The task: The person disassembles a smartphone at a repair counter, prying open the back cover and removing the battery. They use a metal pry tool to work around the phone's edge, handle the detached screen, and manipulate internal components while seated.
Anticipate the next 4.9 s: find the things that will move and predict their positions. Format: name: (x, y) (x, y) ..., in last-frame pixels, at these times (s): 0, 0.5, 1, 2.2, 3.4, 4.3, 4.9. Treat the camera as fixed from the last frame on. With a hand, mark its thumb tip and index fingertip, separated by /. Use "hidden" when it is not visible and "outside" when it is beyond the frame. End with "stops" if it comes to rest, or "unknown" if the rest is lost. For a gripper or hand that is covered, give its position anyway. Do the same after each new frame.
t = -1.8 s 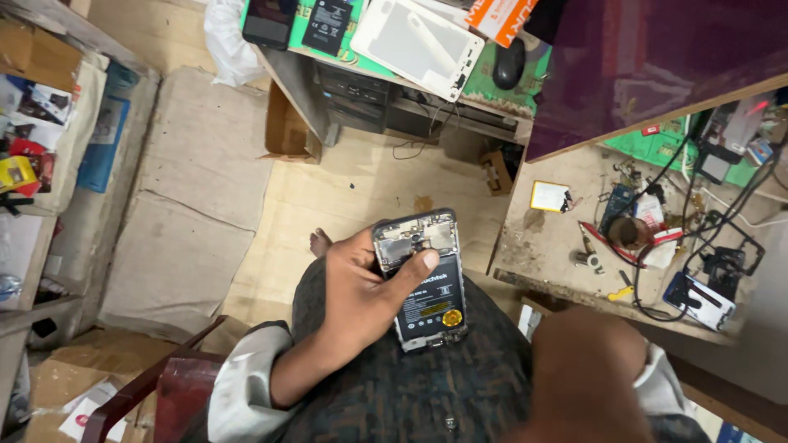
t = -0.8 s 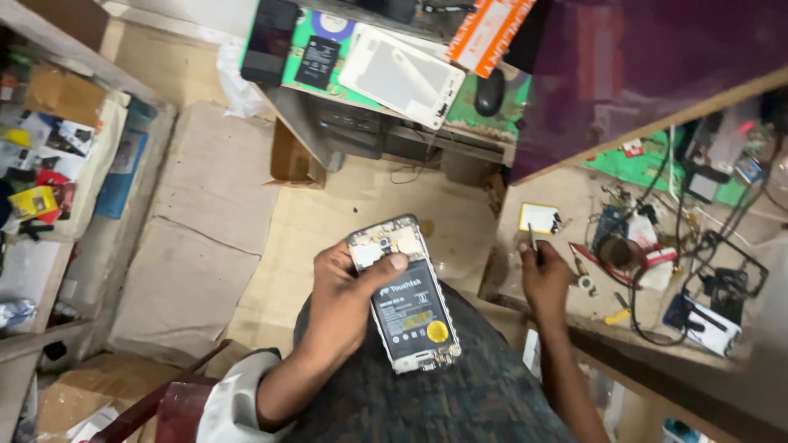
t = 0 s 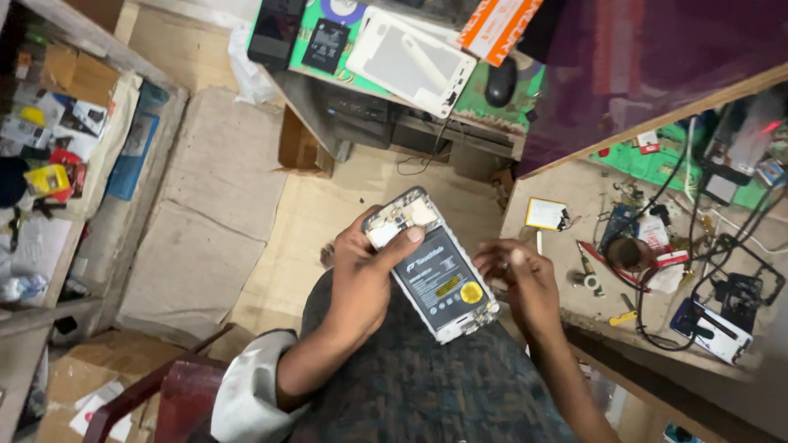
opened smartphone with exposed battery: (431, 266) (426, 253) (441, 259) (453, 277) (355, 217) (277, 224) (271, 225)
left hand: (419, 233)/(415, 223) (406, 230)/(406, 217) (418, 241)/(422, 226) (422, 242)/(437, 240) (305, 200)/(329, 193) (227, 228)/(248, 214) (222, 229)/(242, 215)
right hand: (514, 253)/(488, 247) (464, 285)/(454, 283) (476, 297)/(467, 291) (473, 287)/(461, 284) (423, 142)/(407, 158) outside (396, 13)/outside

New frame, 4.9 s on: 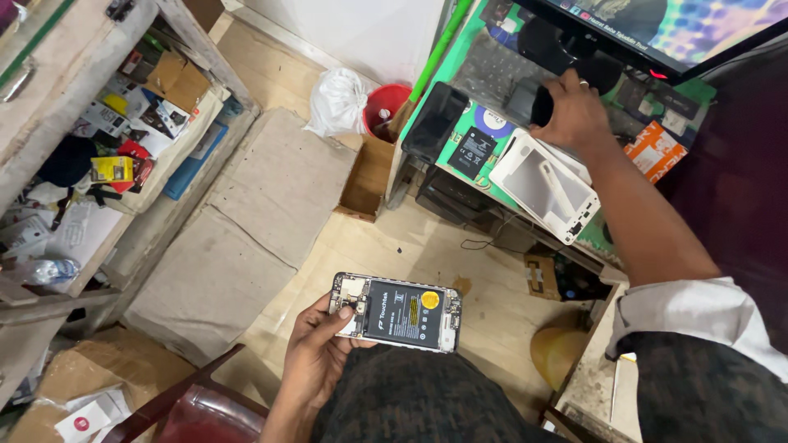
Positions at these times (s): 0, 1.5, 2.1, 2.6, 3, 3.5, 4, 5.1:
opened smartphone with exposed battery: (395, 311) (504, 339) (544, 383) (582, 399) (580, 370) (596, 367) (630, 379) (637, 371)
black phone screen with flex cable: (531, 103) outside outside outside outside outside outside outside
left hand: (350, 307)/(366, 293) (464, 363)/(487, 314) (512, 386)/(529, 361) (560, 372)/(567, 366) (559, 346)/(562, 340) (576, 354)/(579, 336) (615, 369)/(619, 349) (617, 359)/(622, 340)
right hand: (524, 127)/(539, 69) outside outside outside outside outside outside outside

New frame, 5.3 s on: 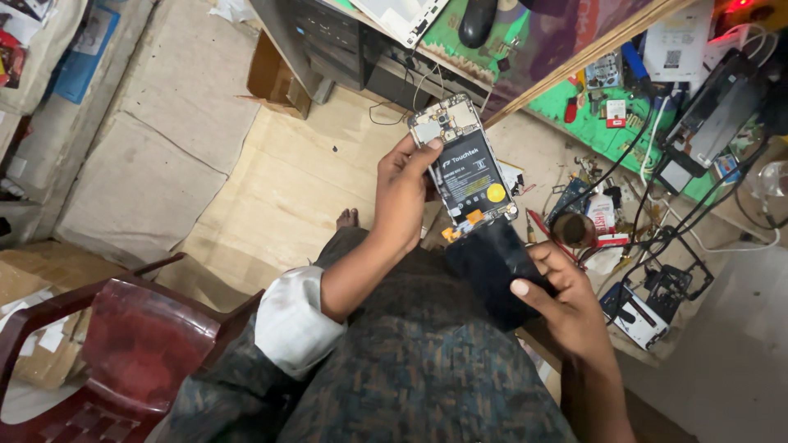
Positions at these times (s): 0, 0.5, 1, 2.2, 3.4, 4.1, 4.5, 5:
opened smartphone with exposed battery: (463, 165) (464, 171) (484, 196) (488, 250) (510, 269) (516, 272) stops
black phone screen with flex cable: (499, 273) (510, 278) (514, 287) (516, 303) (529, 319) (539, 325) stops
left hand: (436, 143)/(449, 130) (444, 150)/(454, 131) (482, 180)/(484, 159) (470, 236)/(482, 232) (494, 260)/(505, 258) (500, 264)/(513, 255) (505, 267)/(511, 263) (501, 268)/(511, 262)
right hand: (514, 286)/(515, 266) (517, 296)/(531, 254) (510, 290)/(522, 264) (518, 315)/(517, 297) (538, 335)/(542, 316) (543, 337)/(554, 320) stops

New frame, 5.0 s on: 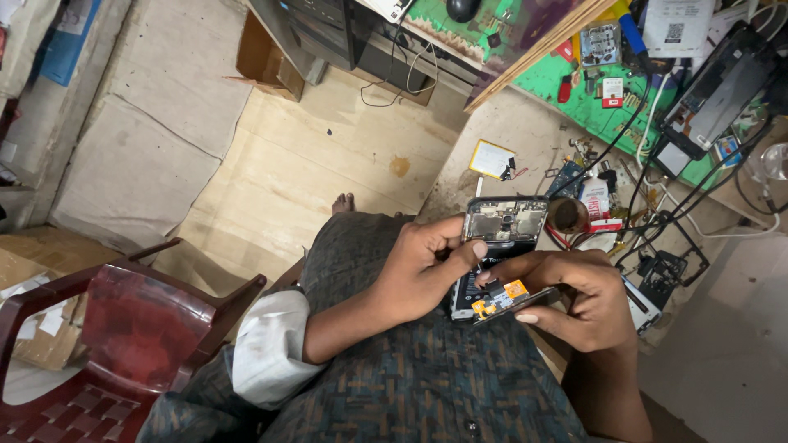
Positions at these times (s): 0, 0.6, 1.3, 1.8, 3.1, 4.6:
opened smartphone with exposed battery: (496, 252) (498, 256) (496, 245) (474, 222) (453, 204) (410, 205)
black phone screen with flex cable: (517, 305) (517, 312) (507, 294) (508, 287) (467, 252) (441, 237)
left hand: (482, 245)/(493, 239) (481, 244)/(494, 239) (478, 234)/(491, 233) (456, 209)/(476, 202) (416, 199)/(437, 176) (376, 202)/(421, 178)
right hand: (517, 316)/(530, 300) (516, 321)/(531, 307) (513, 301)/(518, 285) (514, 288)/(522, 275) (470, 229)/(497, 193) (447, 226)/(470, 186)

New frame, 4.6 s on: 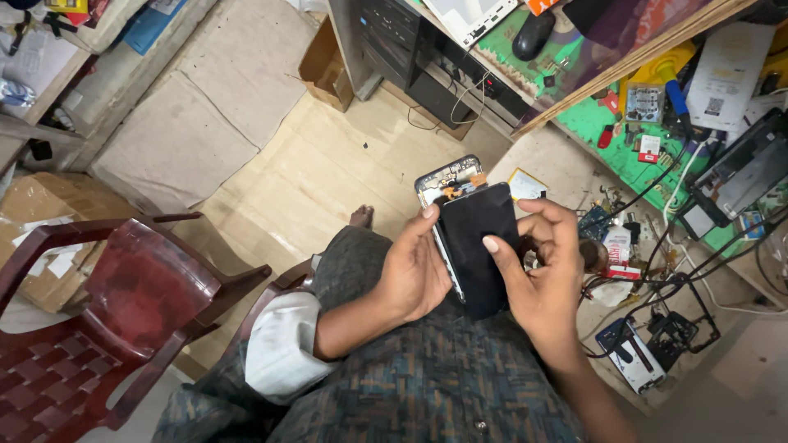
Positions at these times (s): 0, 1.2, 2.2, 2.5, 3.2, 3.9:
opened smartphone with exposed battery: (458, 215) (445, 192) (418, 147) (413, 155) (418, 191) (435, 194)
black phone screen with flex cable: (481, 250) (470, 220) (447, 180) (450, 170) (441, 202) (469, 212)
left hand: (430, 206)/(472, 194) (416, 172)/(467, 165) (400, 131)/(411, 76) (393, 131)/(404, 81) (406, 159)/(406, 142) (432, 162)/(438, 147)
right hand: (489, 241)/(518, 209) (438, 254)/(489, 197) (425, 214)/(461, 141) (432, 219)/(460, 141) (433, 231)/(446, 191) (450, 185)/(450, 152)

